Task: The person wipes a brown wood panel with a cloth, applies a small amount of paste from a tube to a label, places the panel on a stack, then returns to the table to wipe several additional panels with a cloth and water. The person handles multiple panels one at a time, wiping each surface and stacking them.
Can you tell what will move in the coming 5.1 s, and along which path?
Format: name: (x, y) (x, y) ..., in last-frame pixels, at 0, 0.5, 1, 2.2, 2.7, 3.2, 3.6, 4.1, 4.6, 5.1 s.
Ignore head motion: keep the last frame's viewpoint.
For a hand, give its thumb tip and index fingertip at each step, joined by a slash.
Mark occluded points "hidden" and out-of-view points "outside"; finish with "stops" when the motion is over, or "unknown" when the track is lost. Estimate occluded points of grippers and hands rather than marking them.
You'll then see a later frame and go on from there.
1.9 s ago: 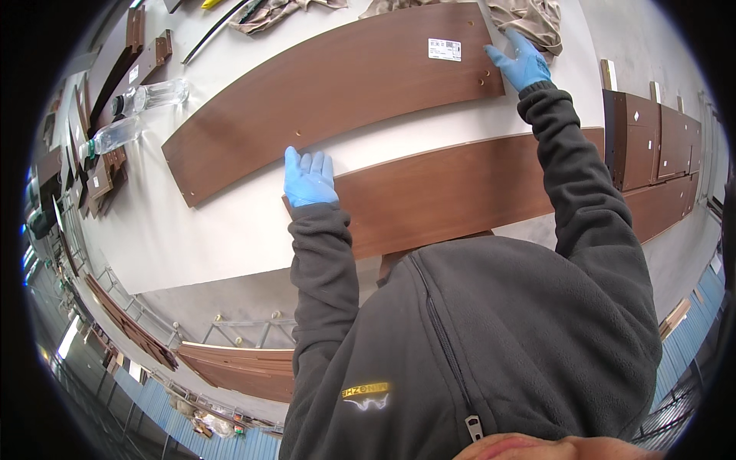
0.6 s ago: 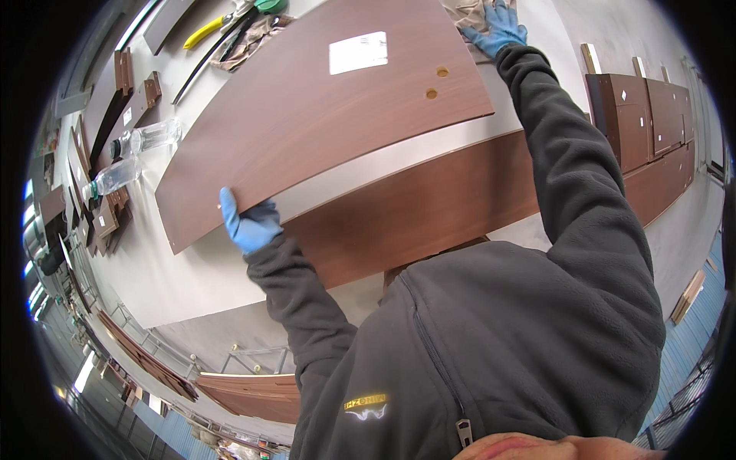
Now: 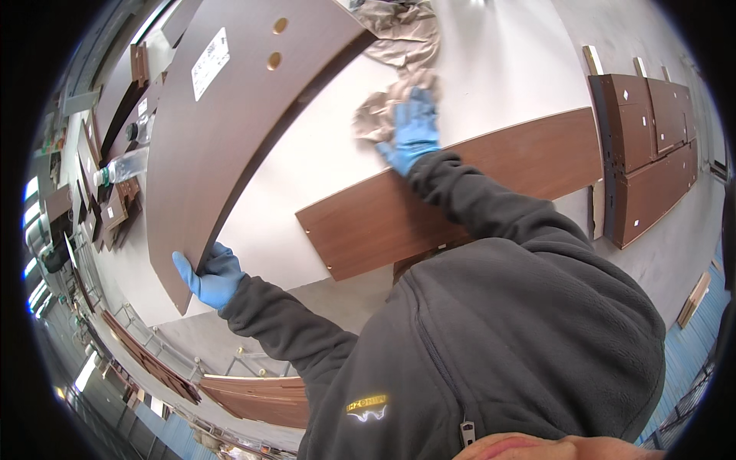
brown wood panel with white label: (213, 132) (193, 236) (188, 249) (237, 235) (293, 80) (450, 62) (441, 76) (452, 89) (427, 90) (417, 92)
beige wiping cloth: (391, 106) (450, 89) (505, 80) hidden (229, 225) (229, 225) (229, 225) (229, 225) (229, 225) (222, 216)
left hand: (174, 257)/(181, 245) (169, 351)/(163, 335) (186, 354)/(183, 340) (233, 317)/(216, 288) (344, 132)/(394, 79) (458, 79)/(424, 52) (452, 84)/(436, 74) (413, 130)/(425, 117) (410, 153)/(451, 156) (252, 211)/(220, 225)
right hand: (377, 135)/(401, 94) (246, 267)/(231, 253) (495, 65)/(488, 61) (330, 32)/(322, 9) outside (547, 79)/(572, 53) (534, 94)/(548, 69) (519, 118)/(522, 95) (506, 117)/(514, 106) (404, 70)/(403, 36)

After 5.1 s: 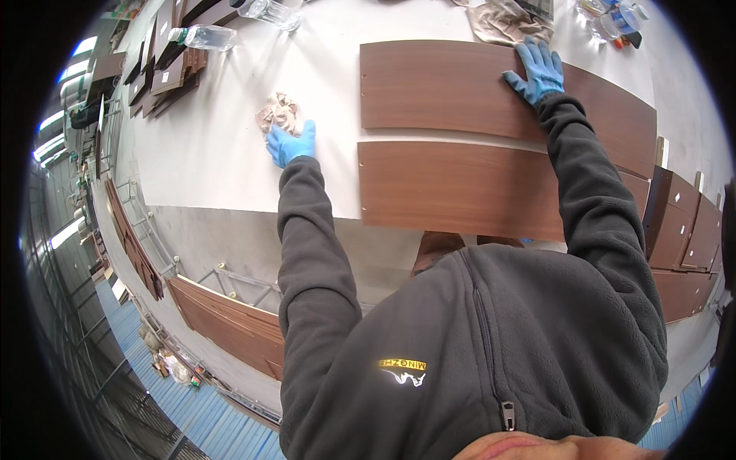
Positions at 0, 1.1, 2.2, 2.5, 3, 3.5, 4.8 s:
brown wood panel with white label: (512, 92) (531, 96) stops
beige wiping cloth: (279, 116) (370, 104) (520, 159) (544, 149) (560, 144) (593, 134) (650, 120)
left hand: (311, 124)/(273, 125) (344, 119)/(352, 107) (489, 162)/(502, 155) (523, 144)/(527, 137) (538, 188)/(510, 154) (452, 131)/(430, 100) (444, 135)/(426, 104)
right hand: (510, 67)/(522, 39) (417, 108)/(403, 95) (548, 137)/(534, 132) (590, 133)/(579, 123) (592, 135)/(614, 125) (584, 139)/(584, 116) (630, 110)/(642, 103)

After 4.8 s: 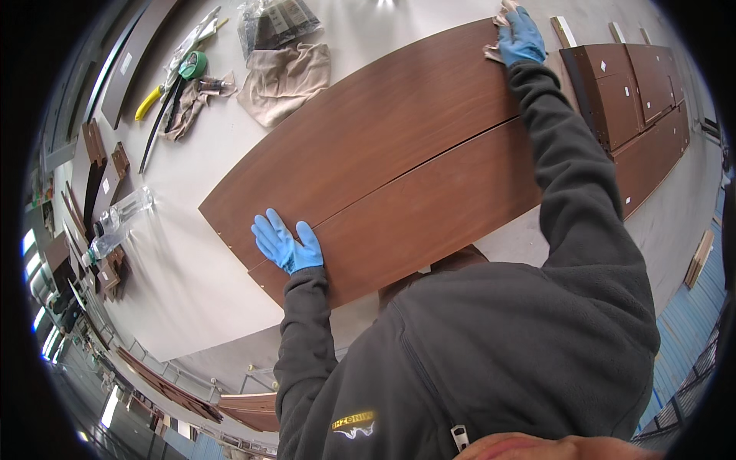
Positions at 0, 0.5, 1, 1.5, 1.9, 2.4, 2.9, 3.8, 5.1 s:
beige wiping cloth: (508, 32) (529, 86) (370, 217) (379, 227) (563, 167) (439, 212) (413, 201) (386, 216) (213, 338)
left hand: (302, 222)/(269, 210) (300, 221)/(267, 210) (297, 216)/(265, 205) (296, 211)/(263, 201) (296, 211)/(263, 201) (293, 211)/(262, 201) (296, 212)/(264, 203) (412, 233)/(390, 204) (215, 332)/(210, 327)
right hand: (478, 38)/(487, 20) (511, 98)/(515, 81) (373, 241)/(360, 228) (369, 255)/(367, 243) (547, 170)/(554, 162) (417, 224)/(417, 200) (409, 208)/(412, 190) (451, 167)/(469, 144) (451, 164)/(468, 142)

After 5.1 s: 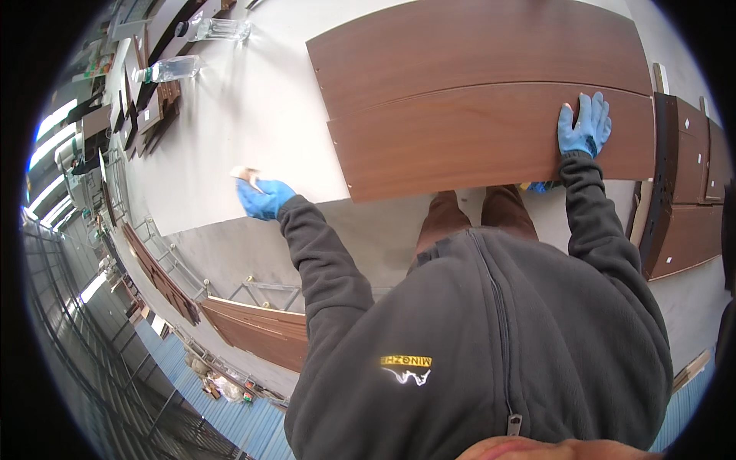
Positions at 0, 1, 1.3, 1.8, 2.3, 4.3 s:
beige wiping cloth: (247, 178) (387, 124) (378, 119) (365, 121) (507, 57) (487, 27)
left hand: (254, 171)/(250, 165) (434, 142)/(411, 116) (423, 124)/(399, 104) (396, 137)/(392, 125) (518, 81)/(525, 59) (494, 42)/(490, 34)
right hand: (565, 106)/(583, 95) (562, 64)/(578, 50) stops

